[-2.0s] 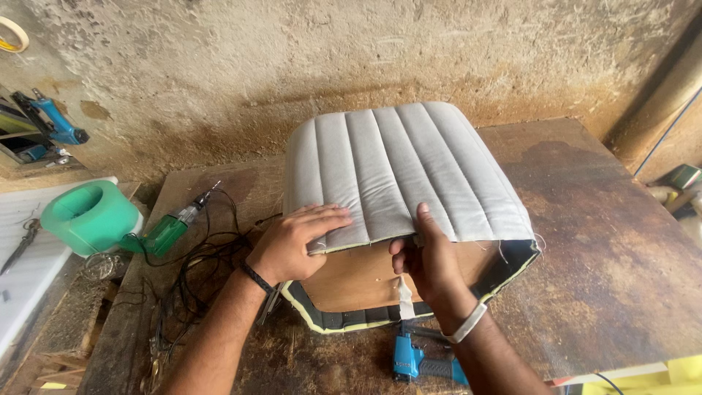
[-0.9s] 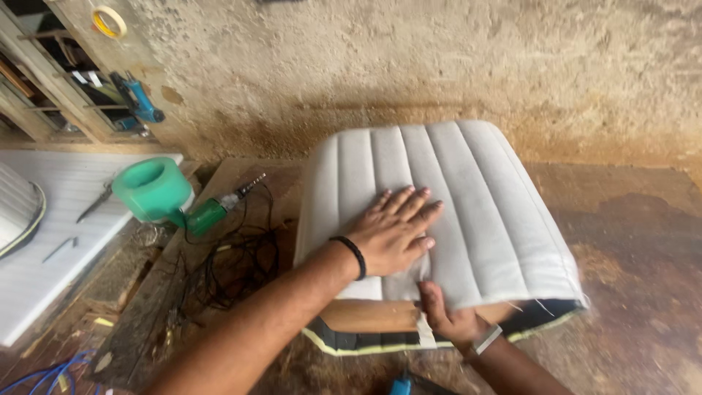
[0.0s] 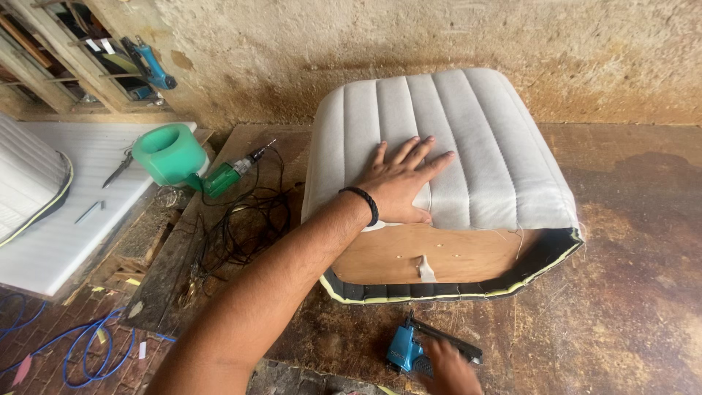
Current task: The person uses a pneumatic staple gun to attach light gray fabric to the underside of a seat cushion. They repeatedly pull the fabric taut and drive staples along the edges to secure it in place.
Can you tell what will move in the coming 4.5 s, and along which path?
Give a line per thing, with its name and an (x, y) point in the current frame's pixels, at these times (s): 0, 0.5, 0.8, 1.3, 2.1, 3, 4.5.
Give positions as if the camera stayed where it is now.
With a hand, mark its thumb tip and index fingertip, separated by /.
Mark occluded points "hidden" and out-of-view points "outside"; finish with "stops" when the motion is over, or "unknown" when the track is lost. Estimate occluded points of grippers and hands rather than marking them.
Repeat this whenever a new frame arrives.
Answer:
light gray upholstered seat cushion: (439, 184) (433, 188) (429, 189) (422, 188) (421, 186) (418, 169) (415, 180)
blue pneumatic staple gun: (422, 351) (428, 336) (462, 278) (440, 269) (449, 335) hidden (436, 314)
left hand: (424, 226)/(450, 154) (421, 225)/(449, 153) (413, 226)/(447, 156) (392, 230)/(449, 161) (344, 152)/(371, 147) (317, 92)/(329, 85) (356, 221)/(344, 174)
right hand: (427, 361)/(430, 345) (418, 357)/(425, 340) (438, 303)/(444, 298) (420, 288)/(432, 286) (424, 334)/(441, 310) (350, 238)/(354, 234) (424, 336)/(438, 333)

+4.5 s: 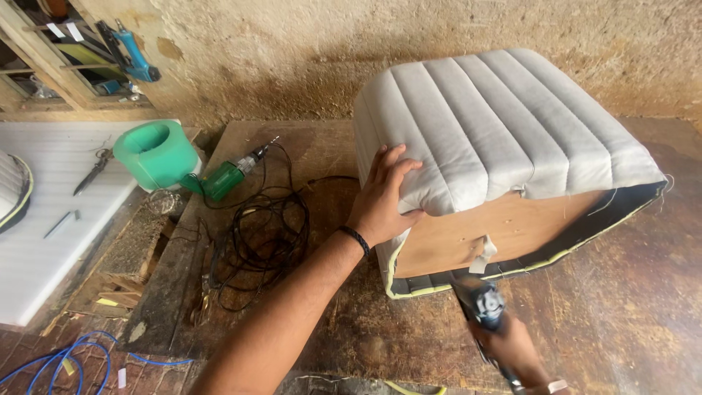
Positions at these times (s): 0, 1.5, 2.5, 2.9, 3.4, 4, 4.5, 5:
blue pneumatic staple gun: (483, 309) (528, 325) (497, 336) (476, 301) (466, 259) (508, 251) (493, 252) (488, 277)
left hand: (420, 216)/(416, 166) (427, 233)/(448, 179) (435, 220)/(440, 159) (433, 217)/(442, 155) (429, 217)/(444, 154) (472, 198)/(474, 154) (463, 172)/(467, 148) (414, 185)/(430, 159)
right hand: (474, 334)/(485, 330) (456, 204)/(447, 220) (486, 364)/(511, 321) (467, 325)/(470, 318) (445, 276)/(449, 280) (486, 275)/(492, 263) (465, 275)/(468, 275) (465, 298)/(469, 292)

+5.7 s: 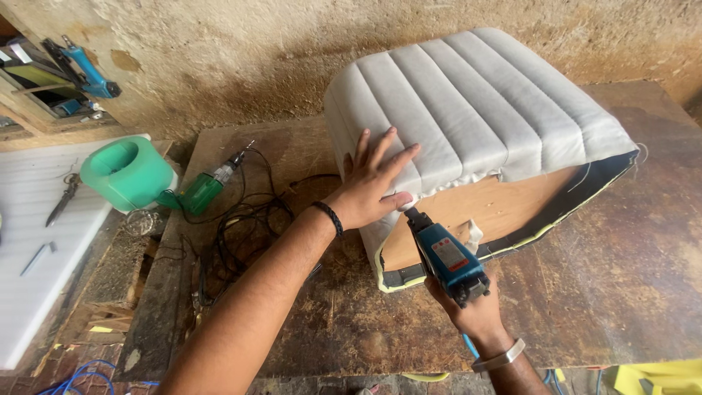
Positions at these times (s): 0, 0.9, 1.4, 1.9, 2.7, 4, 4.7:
light gray upholstered seat cushion: (469, 154) (460, 158) (461, 152) (476, 143) (480, 132) (469, 146) (465, 140)
blue pneumatic staple gun: (448, 258) (438, 240) (540, 301) (612, 268) (612, 268) (617, 217) (589, 187)
left hand: (408, 202)/(415, 149) (395, 187)/(409, 148) (407, 168)/(400, 130) (526, 129)/(508, 92) (567, 136)/(533, 97) (556, 151)/(573, 105) (535, 154)/(543, 99)
right hand: (429, 281)/(432, 270) (421, 266)/(428, 262) (529, 313)/(539, 309) (562, 259)/(560, 255) (542, 181)/(524, 175) (585, 239)/(584, 227) (568, 213)/(568, 195)

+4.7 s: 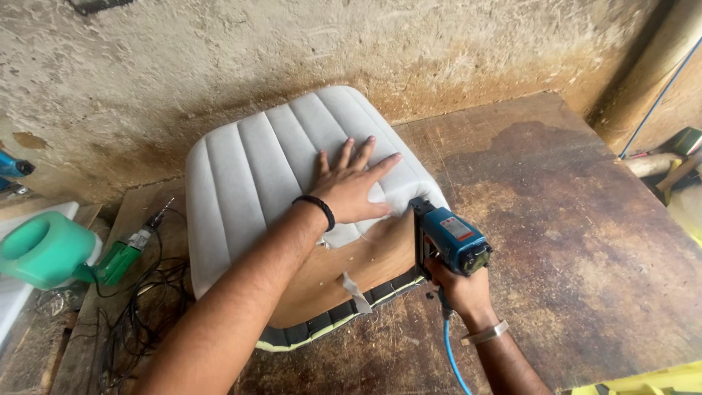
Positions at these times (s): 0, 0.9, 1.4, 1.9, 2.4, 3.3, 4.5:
light gray upholstered seat cushion: (313, 214) (308, 224) (313, 219) (314, 212) (323, 213) (340, 201) (336, 187)
blue pneumatic staple gun: (448, 241) (419, 264) (396, 266) (410, 272) (501, 290) stops
left hand: (387, 217)/(393, 161) (339, 239)/(361, 173) (343, 227)/(366, 177) (323, 189)/(338, 156) (264, 235)/(246, 205) (205, 277)/(227, 265) (337, 249)/(320, 197)
right hand: (433, 268)/(436, 248) (402, 280)/(410, 260) (383, 293)/(391, 281) (404, 299)/(412, 294) (488, 290)/(500, 284) (335, 213)/(315, 207) (433, 186)/(422, 192)

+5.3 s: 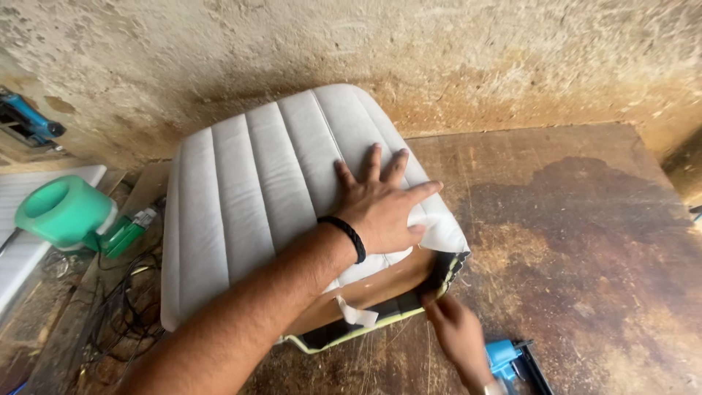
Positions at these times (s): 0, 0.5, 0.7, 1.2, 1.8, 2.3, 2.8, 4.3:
light gray upholstered seat cushion: (309, 217) (305, 230) (301, 232) (302, 234) (315, 236) (318, 227) (320, 218) (308, 243)
blue pneumatic staple gun: (513, 368) (507, 363) (494, 344) (454, 302) (452, 369) (423, 363) hidden (383, 322)
left hand: (424, 236)/(437, 188) (413, 243)/(438, 191) (413, 242)/(435, 184) (397, 239)/(434, 182) (270, 235)/(267, 191) (265, 230)/(255, 188) (334, 202)/(338, 159) (321, 269)/(371, 254)
right hand: (432, 304)/(437, 311) (498, 357)/(506, 359) (476, 347)/(483, 340) (430, 299)/(437, 288) (435, 380)/(450, 349) (341, 257)/(347, 238) (333, 287)/(335, 270) (373, 341)/(380, 337)

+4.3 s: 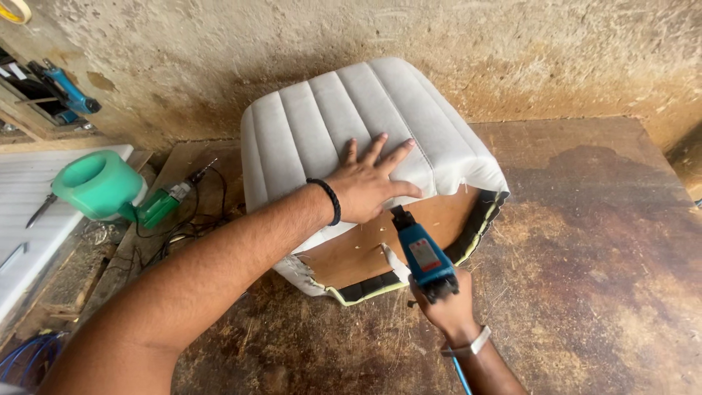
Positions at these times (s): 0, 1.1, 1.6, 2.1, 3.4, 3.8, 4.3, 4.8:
light gray upholstered seat cushion: (367, 181) (363, 171) (360, 169) (360, 176) (359, 171) (355, 171) (354, 174) (359, 181)
blue pneumatic staple gun: (424, 257) (479, 220) (480, 219) (445, 234) (441, 326) (441, 326) (441, 326) (442, 307)
left hand: (375, 207)/(419, 195) (447, 177)/(458, 132) (453, 171)/(456, 130) (452, 160)/(456, 129) (306, 245)/(290, 200) (300, 261)/(285, 201) (308, 242)/(283, 199) (307, 241)/(282, 198)
right hand: (411, 278)/(417, 276) (459, 248)/(467, 230) (455, 251)/(461, 236) (434, 255)/(437, 247) (303, 244)/(300, 256) (319, 243)/(316, 249) (385, 284)/(394, 276) (442, 327)/(462, 310)

